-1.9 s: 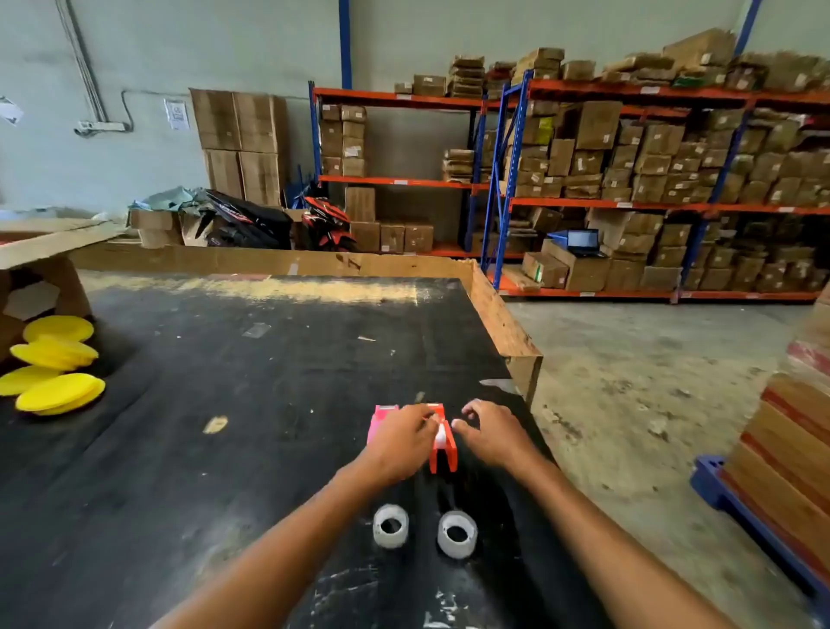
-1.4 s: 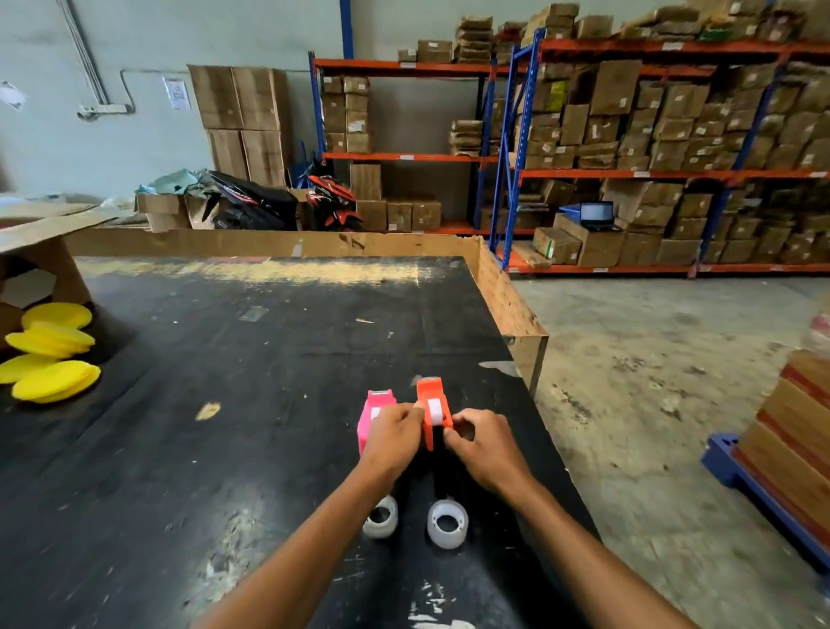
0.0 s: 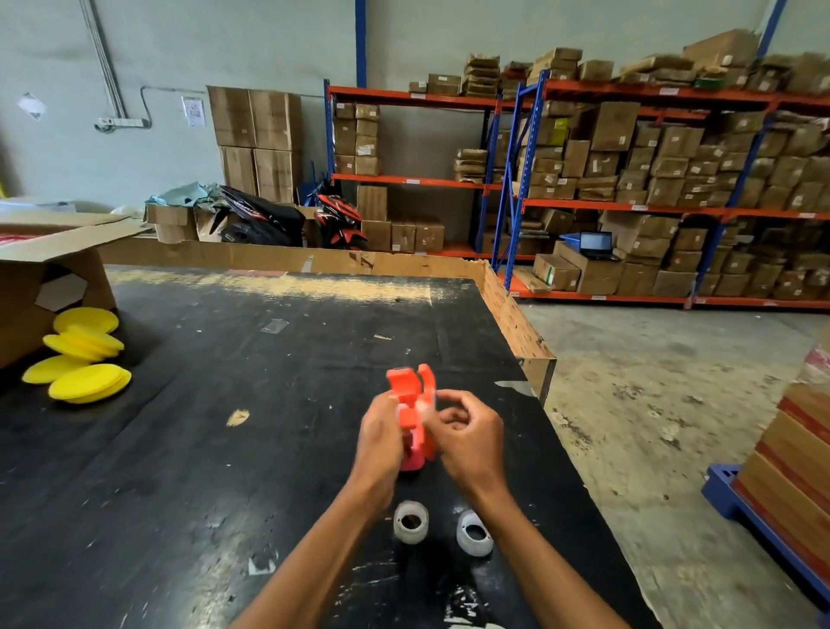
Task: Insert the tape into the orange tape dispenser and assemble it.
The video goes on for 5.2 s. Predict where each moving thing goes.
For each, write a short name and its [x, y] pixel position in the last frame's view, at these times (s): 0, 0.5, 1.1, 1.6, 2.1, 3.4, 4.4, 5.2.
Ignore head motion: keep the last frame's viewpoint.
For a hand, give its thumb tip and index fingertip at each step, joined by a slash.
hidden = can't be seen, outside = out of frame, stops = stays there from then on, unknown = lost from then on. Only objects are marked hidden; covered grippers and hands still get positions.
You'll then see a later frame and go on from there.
orange tape dispenser body: [406, 405] [405, 407] [423, 439] [411, 482] [403, 489] [401, 458] [391, 441] [378, 452]
orange dispenser side cover: [428, 405] [463, 433] [460, 439] [460, 439] [460, 439] [460, 439] [460, 439] [469, 438]
clear tape roll: [475, 533] [475, 533] [475, 533] [475, 533] [465, 491] [447, 460] [419, 444] [386, 461]
white empty tape core: [405, 415] [400, 418] [437, 465] [489, 601] stops
left hand: [394, 405]/[410, 410] [404, 398]/[415, 406] [414, 430]/[434, 424] [406, 463]/[422, 463] [403, 475]/[408, 470] [399, 439]/[415, 449] [402, 436]/[392, 425] [379, 439]/[387, 449]
right hand: [423, 401]/[432, 396] [454, 428]/[472, 434] [429, 477]/[425, 453] [462, 583]/[486, 563] [454, 507]/[461, 487] [425, 495]/[439, 434] [418, 457]/[414, 457] [462, 432]/[474, 450]

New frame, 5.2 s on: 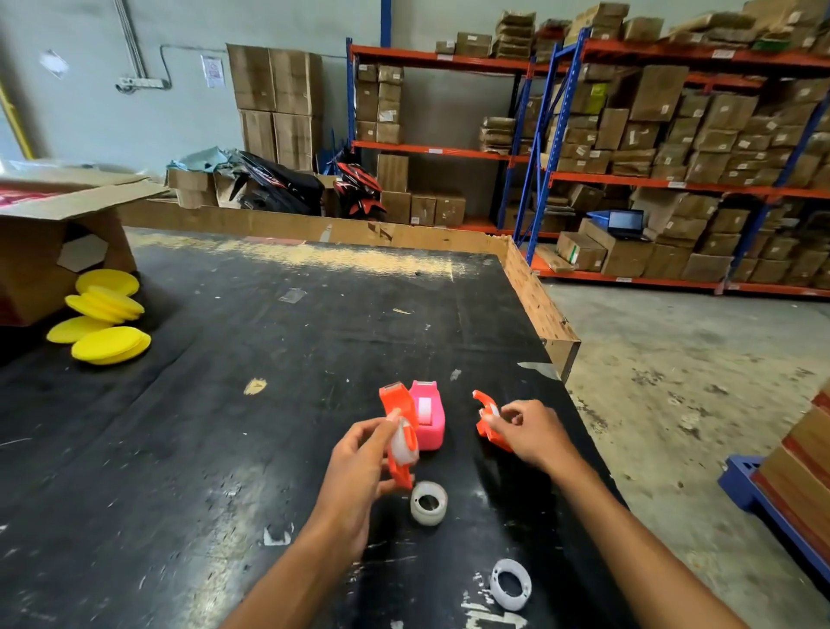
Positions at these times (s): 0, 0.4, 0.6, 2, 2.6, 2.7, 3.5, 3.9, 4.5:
orange tape dispenser body: [398, 432] [398, 430] [407, 424] [444, 438] [444, 430] [444, 432] [441, 437] [434, 441] [427, 429]
orange dispenser side cover: [490, 420] [484, 409] [451, 415] [466, 449] [467, 442] [465, 445] [463, 450] [456, 454] [450, 440]
clear tape roll: [405, 441] [403, 441] [414, 438] [440, 462] [441, 453] [445, 456] [444, 462] [436, 465] [436, 449]
left hand: [399, 418]/[406, 429] [400, 419]/[409, 414] [411, 417]/[420, 402] [436, 427]/[461, 420] [441, 407]/[459, 403] [439, 413]/[456, 405] [433, 422]/[448, 407] [429, 424]/[448, 410] [414, 418]/[424, 409]
right hand: [484, 414]/[495, 433] [473, 412]/[476, 409] [450, 431]/[447, 404] [452, 476]/[460, 425] [456, 468]/[470, 408] [459, 445]/[470, 392] [458, 425]/[459, 388] [450, 427]/[441, 405] [404, 473]/[415, 441]

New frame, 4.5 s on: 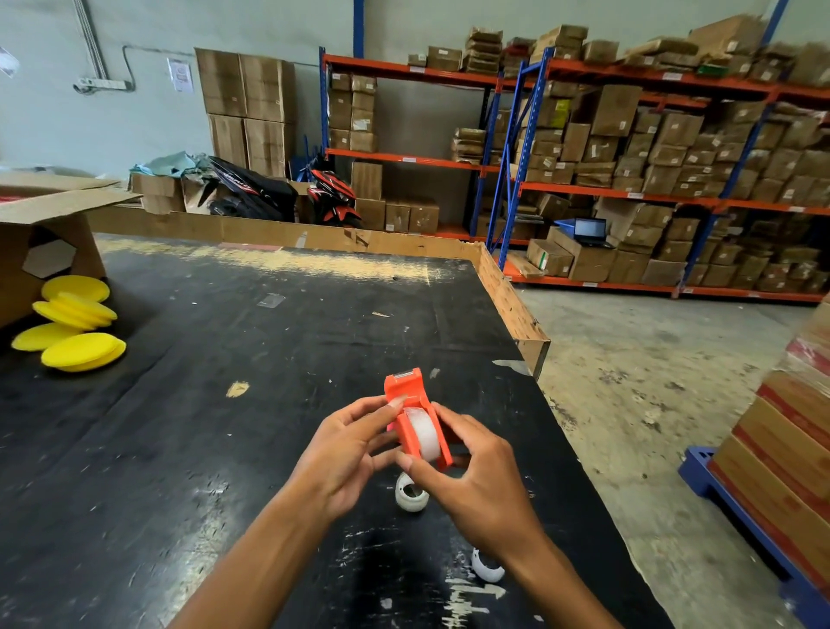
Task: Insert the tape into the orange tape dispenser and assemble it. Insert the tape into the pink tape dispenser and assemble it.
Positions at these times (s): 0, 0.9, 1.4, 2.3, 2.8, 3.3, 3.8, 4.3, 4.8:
orange tape dispenser body: [414, 416] [411, 434] [409, 447] [425, 454] [459, 422] [489, 416] [484, 415] [481, 408] [479, 408]
orange dispenser side cover: [436, 423] [427, 451] [423, 463] [440, 464] [479, 426] [504, 426] [496, 419] stops
clear tape roll: [423, 434] [417, 450] [413, 463] [425, 464] [471, 434] [503, 421] [493, 412] [488, 403] [487, 406]
left hand: [402, 408]/[409, 400] [403, 391]/[427, 400] [407, 408]/[432, 423] [433, 419]/[457, 438] [446, 402]/[459, 420] [477, 413]/[505, 431] [453, 470]/[462, 463] [450, 473]/[466, 456] [399, 422]/[411, 416]
right hand: [394, 456]/[404, 425] [418, 417]/[414, 426] [433, 406]/[439, 412] [465, 392]/[446, 409] [450, 445]/[462, 440] [489, 426]/[500, 436] [482, 418]/[496, 423] [476, 408]/[490, 412] [458, 387]/[452, 390]

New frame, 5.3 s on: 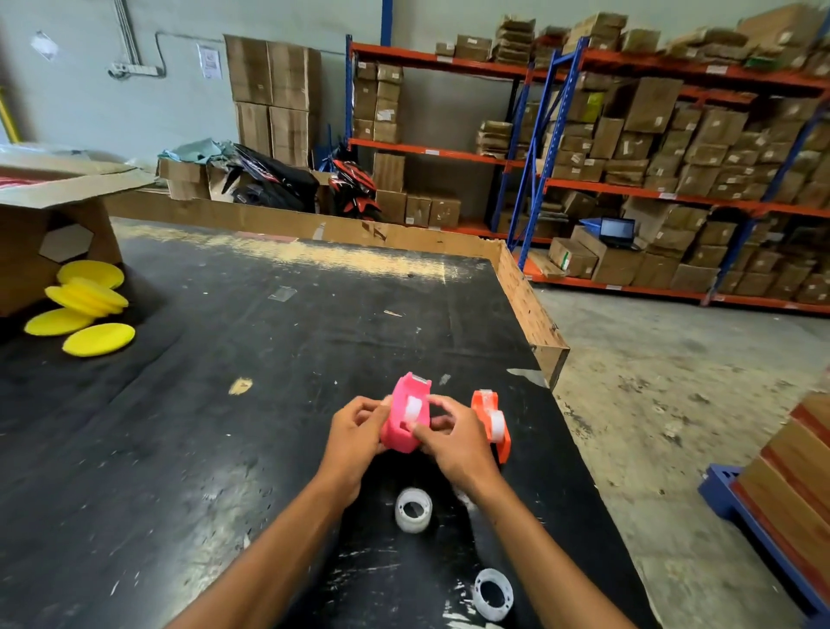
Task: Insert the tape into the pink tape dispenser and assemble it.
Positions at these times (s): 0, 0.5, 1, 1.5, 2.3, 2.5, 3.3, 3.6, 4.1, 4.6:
pink tape dispenser: [406, 414] [405, 413] [392, 440] stops
clear tape roll: [414, 510] [414, 510] [414, 510] [414, 510] [414, 510] [414, 510] [414, 510] [414, 510] [408, 490] [422, 467]
white empty tape core: [412, 410] [413, 418] [425, 420] [413, 429] [398, 445] [392, 463] [429, 585] stops
small clear plastic spindle: hidden hidden [423, 421] [406, 429] [389, 448] [384, 465] [365, 488] [362, 493] [349, 499] [386, 474]
left hand: [391, 404]/[395, 415] [404, 412]/[394, 402] [382, 423]/[381, 431] [406, 414]/[423, 431] [383, 439]/[398, 451] [379, 457]/[396, 465] [361, 471]/[370, 467] [357, 481]/[366, 476] [348, 488]/[350, 483] [385, 466]/[387, 456]
right hand: [411, 426]/[417, 401] [400, 432]/[410, 424] [409, 436]/[417, 415] [407, 442]/[410, 389] [392, 460]/[386, 439] [386, 482]/[379, 454] [415, 593]/[421, 575] [411, 535]/[428, 528] [390, 516]/[400, 467] [403, 492]/[413, 439]

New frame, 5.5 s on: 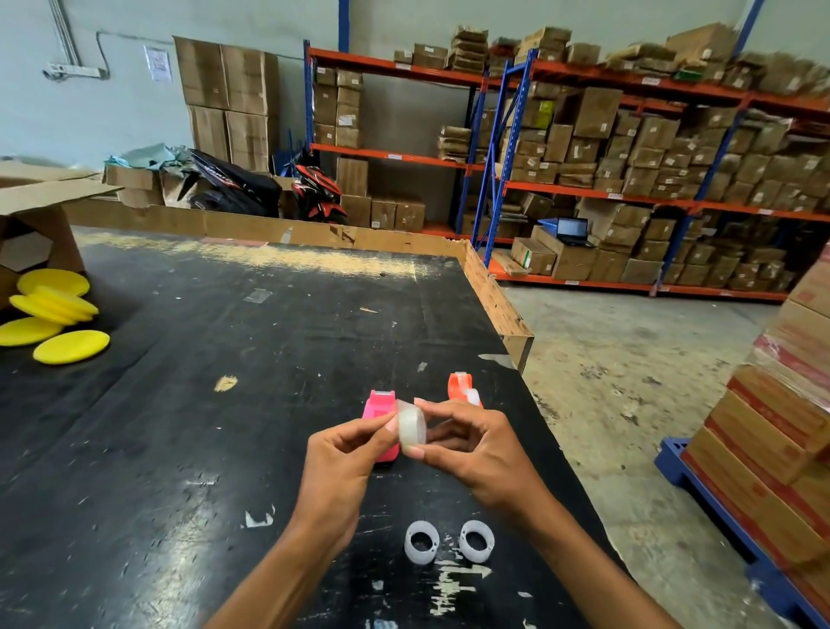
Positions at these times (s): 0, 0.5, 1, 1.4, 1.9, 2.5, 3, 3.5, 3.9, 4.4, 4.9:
clear tape roll: [411, 425] [415, 421] [406, 419] [402, 394] [383, 415] stops
small clear plastic spindle: [405, 425] [421, 421] [413, 419] [405, 394] hidden hidden hidden hidden hidden hidden hidden
left hand: [402, 427]/[411, 415] [401, 429]/[412, 413] [384, 423]/[410, 424] [373, 422]/[374, 398] [364, 428]/[370, 407] [366, 425]/[369, 404] [369, 424]/[371, 404] [366, 425]/[370, 424] [366, 426]/[372, 423] [367, 425]/[375, 420] [386, 413]/[376, 417]
right hand: [405, 451]/[407, 399] [409, 446]/[411, 397] [400, 440]/[402, 399] [401, 404]/[401, 380] [382, 435]/[383, 405] [379, 420]/[373, 383] [374, 411]/[378, 386] [372, 404]/[376, 402] [376, 396]/[364, 404] [381, 399]/[379, 403] [388, 385]/[391, 388]

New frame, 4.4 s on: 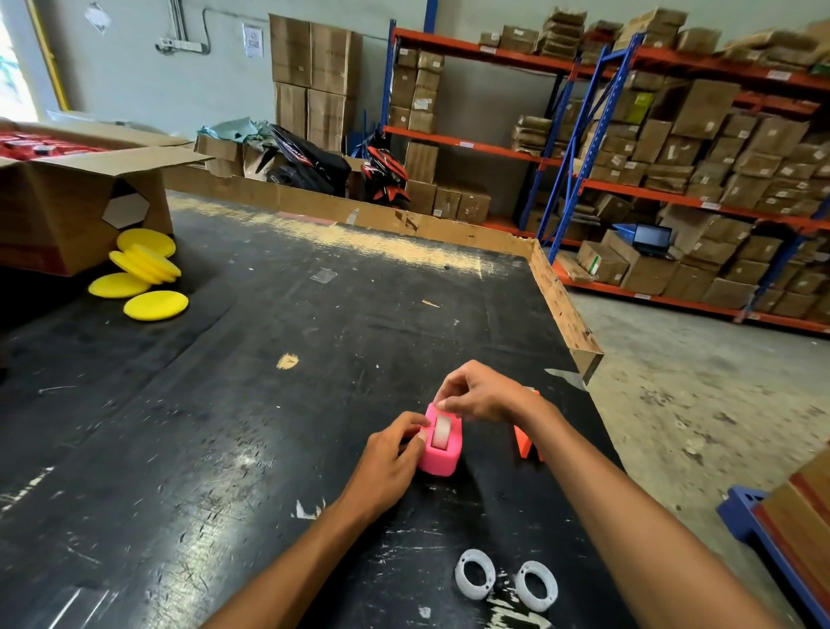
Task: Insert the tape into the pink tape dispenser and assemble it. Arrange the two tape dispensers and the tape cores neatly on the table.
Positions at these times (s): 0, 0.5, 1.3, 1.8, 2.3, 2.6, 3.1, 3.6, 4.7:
pink tape dispenser: [440, 440] [440, 440] [440, 440] [440, 440] [440, 436] [460, 428] [471, 414] stops
clear tape roll: [441, 431] [445, 426] [443, 428] [443, 428] [442, 427] [462, 420] [474, 406] stops
white empty tape core: [536, 585] [536, 585] [536, 585] [536, 585] [536, 585] [536, 585] [536, 585] [536, 585] [391, 434]
white empty tape core: [475, 573] [475, 573] [475, 573] [475, 573] [475, 573] [475, 573] [475, 573] [475, 573] [332, 424]
left hand: [425, 431]/[434, 426] [447, 422]/[435, 424] [440, 423]/[435, 425] [440, 423]/[434, 424] [421, 428]/[422, 414] [445, 427]/[452, 417] [457, 412]/[460, 405] [487, 519]/[483, 494] [340, 430]/[328, 410]
right hand: [443, 405]/[439, 409] [450, 391]/[453, 394] [439, 394]/[442, 396] [448, 385]/[446, 392] [464, 406]/[462, 419] [480, 416]/[471, 422] [493, 410]/[479, 413] [524, 544]/[522, 523] [384, 439]/[403, 438]

